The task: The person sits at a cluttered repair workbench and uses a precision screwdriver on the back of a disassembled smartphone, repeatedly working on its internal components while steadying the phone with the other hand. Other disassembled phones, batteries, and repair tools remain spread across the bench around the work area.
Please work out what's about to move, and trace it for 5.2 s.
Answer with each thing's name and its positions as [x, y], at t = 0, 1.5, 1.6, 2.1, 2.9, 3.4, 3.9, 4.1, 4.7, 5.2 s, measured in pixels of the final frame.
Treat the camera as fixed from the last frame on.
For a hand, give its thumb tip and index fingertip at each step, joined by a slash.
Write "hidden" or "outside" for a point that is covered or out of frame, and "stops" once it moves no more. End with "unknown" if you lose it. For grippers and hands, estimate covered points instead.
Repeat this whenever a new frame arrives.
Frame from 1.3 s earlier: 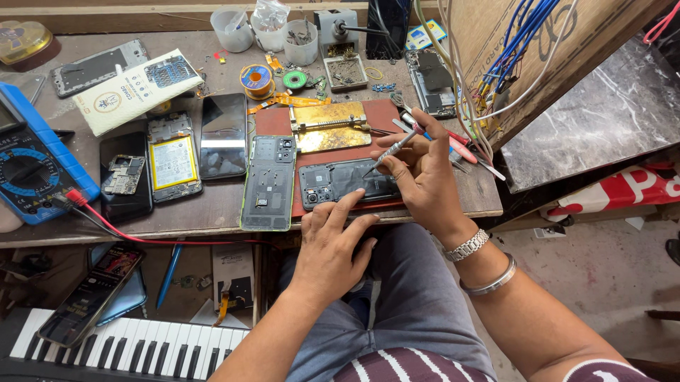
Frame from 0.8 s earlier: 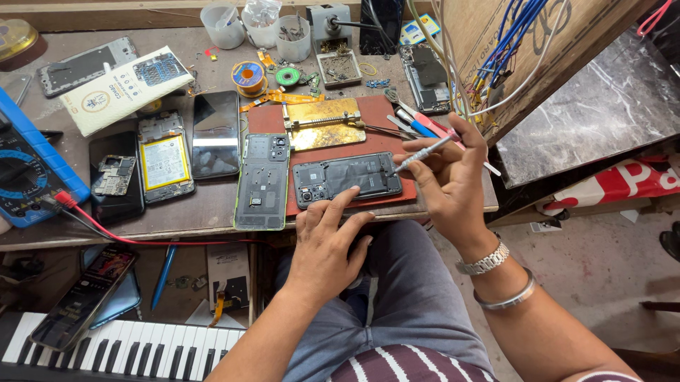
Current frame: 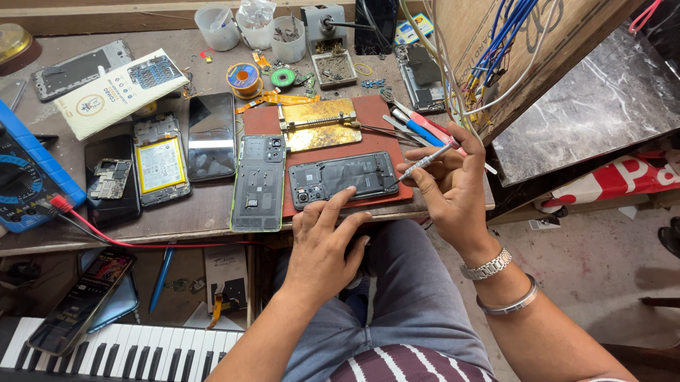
silver precision screwdriver with pink cap: [424, 162] [407, 169] [409, 171] [406, 168] [297, 144] [285, 145] [333, 138] [394, 141] [379, 150] [392, 139]
right hand: [417, 171]/[447, 127] [410, 157]/[417, 142] [404, 160]/[418, 142] [405, 157]/[412, 137] [298, 155]/[301, 112] [288, 156]/[283, 116] [331, 150]/[345, 101] [385, 154]/[420, 89] [371, 167]/[369, 122] [374, 149]/[370, 149]

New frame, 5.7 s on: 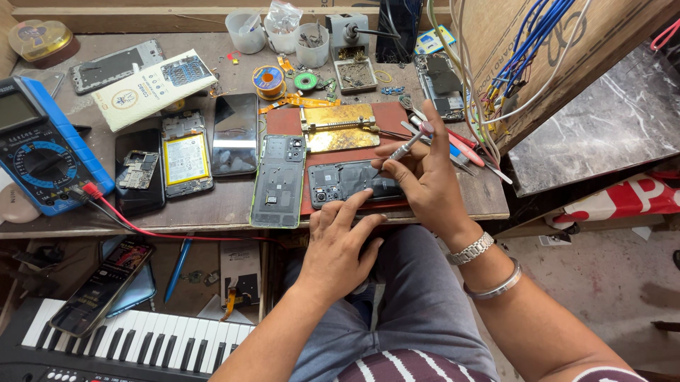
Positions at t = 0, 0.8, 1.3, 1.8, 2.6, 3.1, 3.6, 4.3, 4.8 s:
silver precision screwdriver with pink cap: [404, 150] [406, 147] [447, 136] [441, 136] [420, 131] [419, 135] [420, 133] [423, 137] [419, 133]
right hand: [391, 163]/[419, 112] [396, 160]/[434, 108] [434, 143]/[484, 100] [427, 144]/[476, 102] [412, 142]/[433, 98] [416, 120]/[435, 105] [420, 117]/[439, 107] [418, 121]/[441, 109] [418, 126]/[436, 107]

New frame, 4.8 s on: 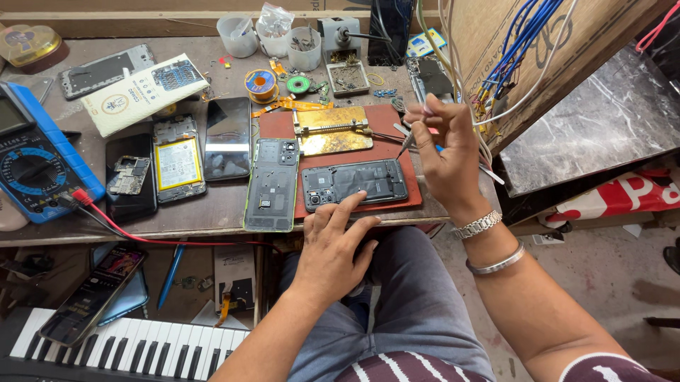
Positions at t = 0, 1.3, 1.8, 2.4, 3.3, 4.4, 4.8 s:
silver precision screwdriver with pink cap: [411, 135] [389, 166] [393, 162] [364, 169] [359, 173] [349, 178] [348, 177]
right hand: [410, 127]/[428, 109] [377, 182]/[412, 135] [377, 177]/[419, 126] [354, 187]/[384, 134] [351, 192]/[375, 139] [344, 168]/[359, 149] [347, 169]/[361, 152]

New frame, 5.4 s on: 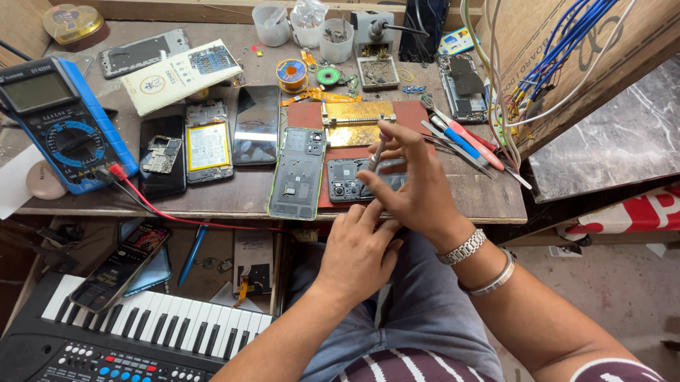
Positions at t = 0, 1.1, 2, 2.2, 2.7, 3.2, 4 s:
silver precision screwdriver with pink cap: [375, 161] [329, 150] [365, 138] [364, 137] [364, 137] [350, 137] [340, 136]
right hand: [368, 175]/[389, 130] [329, 159]/[334, 119] [362, 142]/[385, 104] [361, 142]/[383, 104] [361, 143]/[382, 104] [345, 152]/[359, 98] [332, 155]/[334, 132]

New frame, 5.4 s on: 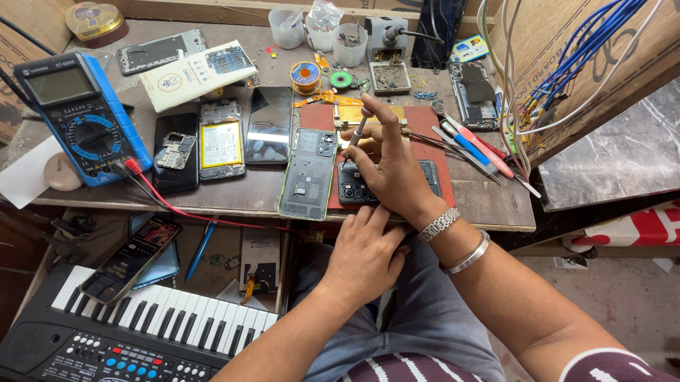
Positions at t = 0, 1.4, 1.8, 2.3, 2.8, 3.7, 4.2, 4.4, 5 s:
silver precision screwdriver with pink cap: [356, 137] [350, 146] [350, 146] [330, 132] [328, 132] [373, 152] stops
right hand: [351, 153]/[365, 100] [347, 133]/[357, 114] [345, 137]/[356, 105] [328, 140]/[339, 100] [326, 142]/[333, 102] [374, 156]/[393, 113] stops

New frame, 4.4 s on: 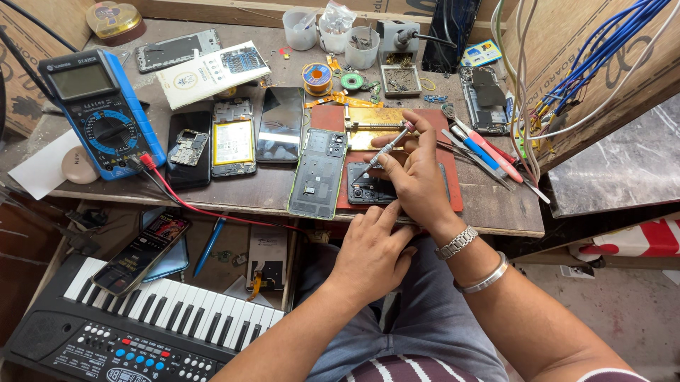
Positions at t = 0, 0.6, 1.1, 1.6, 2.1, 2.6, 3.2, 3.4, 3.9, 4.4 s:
silver precision screwdriver with pink cap: [382, 153] [381, 153] [375, 153] [369, 153] [355, 151] [358, 160] [360, 159] [362, 161] [362, 159] [364, 149]
right hand: [382, 157]/[402, 115] [381, 159]/[400, 114] [374, 164]/[389, 116] [363, 169]/[372, 123] [351, 164]/[345, 126] [356, 153]/[354, 128] [357, 151]/[360, 127] [359, 148]/[362, 125] [363, 146]/[367, 125] [355, 161]/[366, 111]

